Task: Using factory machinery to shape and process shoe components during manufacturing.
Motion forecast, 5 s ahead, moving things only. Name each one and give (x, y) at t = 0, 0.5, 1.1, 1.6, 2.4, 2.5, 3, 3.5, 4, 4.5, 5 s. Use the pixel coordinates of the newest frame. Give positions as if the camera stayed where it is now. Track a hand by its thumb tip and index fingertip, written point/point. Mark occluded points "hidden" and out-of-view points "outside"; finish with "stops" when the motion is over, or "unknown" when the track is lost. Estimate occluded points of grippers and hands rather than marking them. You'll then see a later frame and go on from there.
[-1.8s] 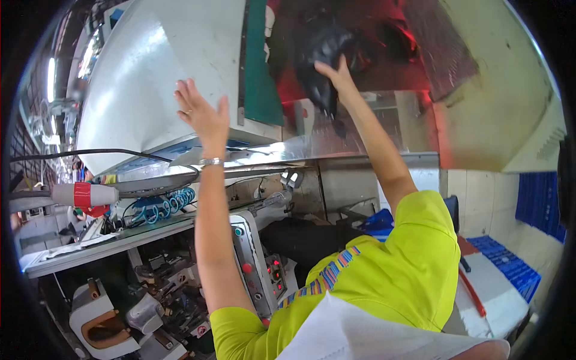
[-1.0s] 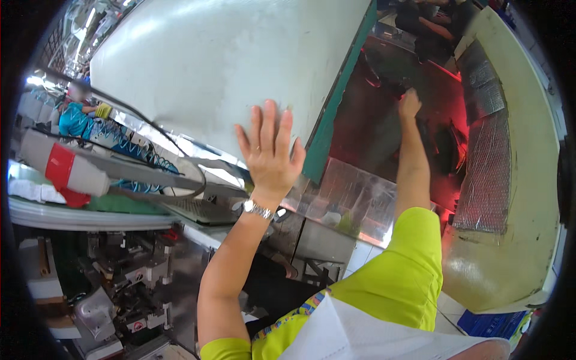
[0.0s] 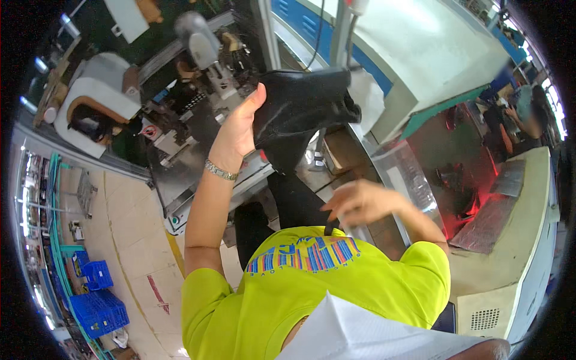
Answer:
black leather boot upper: (297, 112) (194, 129) (189, 44) (184, 43) (181, 38) (176, 41) (180, 36) (179, 42) (178, 48) (183, 46) (193, 42)
left hand: (261, 83)/(289, 88) (218, 127)/(234, 108) (160, 39)/(164, 36) (190, 59)/(182, 39) (227, 102)/(223, 72) (223, 104)/(218, 72) (222, 104)/(219, 76) (220, 98)/(215, 72) (177, 132)/(177, 118) (230, 85)/(224, 62) (220, 88)/(221, 72)
right hand: (345, 223)/(338, 220) (285, 78)/(271, 83) (207, 10)/(205, 10) (244, 67)/(228, 72) (232, 68)/(224, 71) (227, 67)/(220, 72) (226, 70)/(222, 71) (228, 72)/(223, 77) (306, 132)/(318, 122) (232, 76)/(224, 77) (227, 76)/(223, 80)

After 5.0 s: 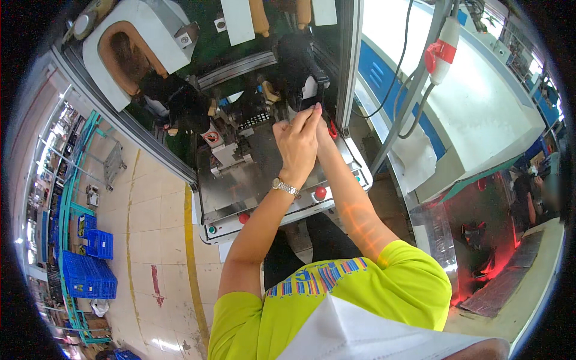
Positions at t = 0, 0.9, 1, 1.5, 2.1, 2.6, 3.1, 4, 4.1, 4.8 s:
black leather boot upper: (176, 101) (176, 101) (176, 101) (139, 115) (436, 224) (478, 221) (489, 193) (489, 193) (489, 193) hidden
black leather boot upper: hidden hidden hidden hidden (479, 238) (479, 238) (470, 232) (484, 221) (480, 221) (460, 180)
left hand: (312, 124)/(319, 109) (144, 120)/(131, 122) (144, 111)/(132, 112) (102, 132)/(97, 127) (400, 139)/(407, 120) (476, 172)/(487, 152) (470, 166)/(481, 149) (467, 175)/(465, 198) (464, 178)/(457, 203) (454, 171)/(461, 146)
right hand: (307, 108)/(303, 111) (361, 178)/(369, 169) (358, 177)/(368, 168) (367, 183)/(374, 172) (427, 219)/(427, 202) (475, 210)/(476, 213) (470, 243)/(469, 251) (474, 220)/(472, 213) (474, 218)/(472, 213) (457, 197)/(469, 198)

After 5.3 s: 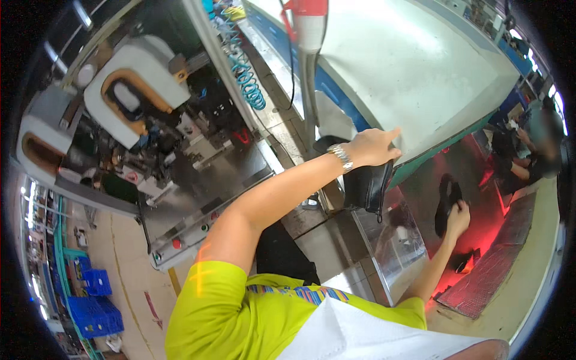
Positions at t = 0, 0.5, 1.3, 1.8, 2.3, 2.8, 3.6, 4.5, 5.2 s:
black leather boot upper: (364, 180) (176, 185) (130, 220) (102, 279) (76, 186) (88, 155) (72, 184) (77, 158) (76, 162)
black leather boot upper: (447, 205) (362, 212) (220, 177) stops
left hand: (397, 154)/(397, 127) (228, 173)/(223, 167) (126, 200)/(118, 190) (124, 263)/(130, 246) (72, 170)/(72, 161) (76, 141)/(77, 140) (80, 182)/(69, 174) (104, 185)/(93, 172) (106, 187)/(95, 174)
right hand: (456, 205)/(460, 202) (398, 232)/(394, 217) (221, 186)/(213, 178) (131, 233)/(130, 230) (88, 147)/(85, 144) (96, 115)/(97, 111) (126, 163)/(126, 165) (137, 143)/(139, 145) (141, 148)/(141, 152)

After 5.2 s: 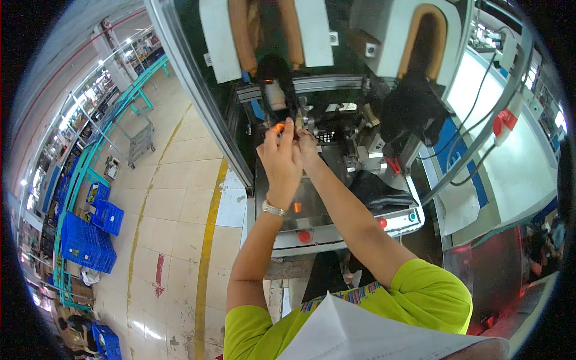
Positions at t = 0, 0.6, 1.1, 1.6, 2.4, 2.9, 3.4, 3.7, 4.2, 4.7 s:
black leather boot upper: (412, 112) (422, 109) (464, 183) (453, 281) (484, 234) hidden hidden hidden hidden hidden
black leather boot upper: (277, 90) (302, 104) stops
black leather boot upper: (378, 192) (378, 192) (378, 192) (378, 192) (378, 192) (378, 192) (378, 192) (367, 202) (472, 209) (427, 117)
left hand: (291, 144)/(291, 121) (258, 235)/(241, 228) (351, 198)/(350, 180) (464, 261)/(461, 255) (489, 213)/(501, 199) (485, 252)/(490, 244) (374, 229)/(375, 223) (335, 247)/(336, 242) (392, 192)/(405, 188) (380, 85)/(377, 80)
right hand: (300, 126)/(300, 130) (452, 127)/(456, 119) (512, 169)/(513, 162) (463, 296)/(472, 285) (479, 240)/(486, 239) (405, 253)/(405, 249) (374, 180)/(376, 176) (353, 184)/(358, 177) (429, 168)/(429, 163) (422, 92)/(422, 89)

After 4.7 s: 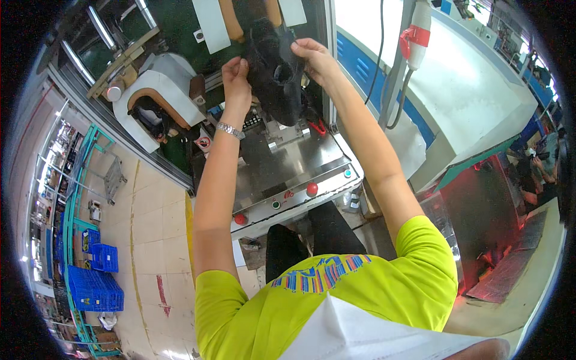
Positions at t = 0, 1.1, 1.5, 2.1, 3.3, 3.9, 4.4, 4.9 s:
black leather boot upper: hidden hidden hidden hidden (456, 207) (459, 206) (437, 219) (396, 190)
left hand: (244, 61)/(243, 58) (292, 136)/(294, 106) (294, 137)/(298, 105) (299, 139)/(300, 111) (292, 227)/(297, 219) (310, 219)/(315, 212) (408, 197)/(410, 191) (380, 178)/(380, 173)
right hand: (292, 47)/(294, 44) (292, 100)/(291, 104) (291, 100)/(288, 103) (302, 105)/(300, 107) (456, 219)/(461, 221) (468, 209)/(467, 214) (441, 236)/(441, 234) (402, 215)/(411, 216)

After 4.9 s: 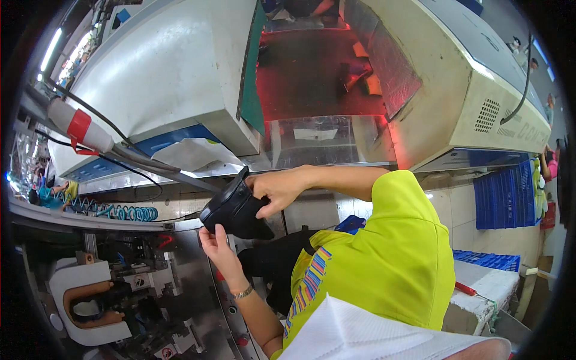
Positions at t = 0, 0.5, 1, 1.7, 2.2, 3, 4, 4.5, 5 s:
black leather boot upper: outside outside outside outside (320, 148) (267, 105) hidden hidden hidden
black leather boot upper: (236, 211) (226, 263) (228, 346) (258, 358) (242, 339) (228, 312) (253, 276) (200, 330) outside
left hand: (218, 225)/(214, 221) (198, 270)/(210, 258) outside/(218, 356) outside (220, 353)/(221, 348) (202, 330)/(205, 326) (224, 292)/(216, 275) outside/(177, 350) outside
right hand: (264, 217)/(271, 201) (256, 269)/(257, 245) outside unknown

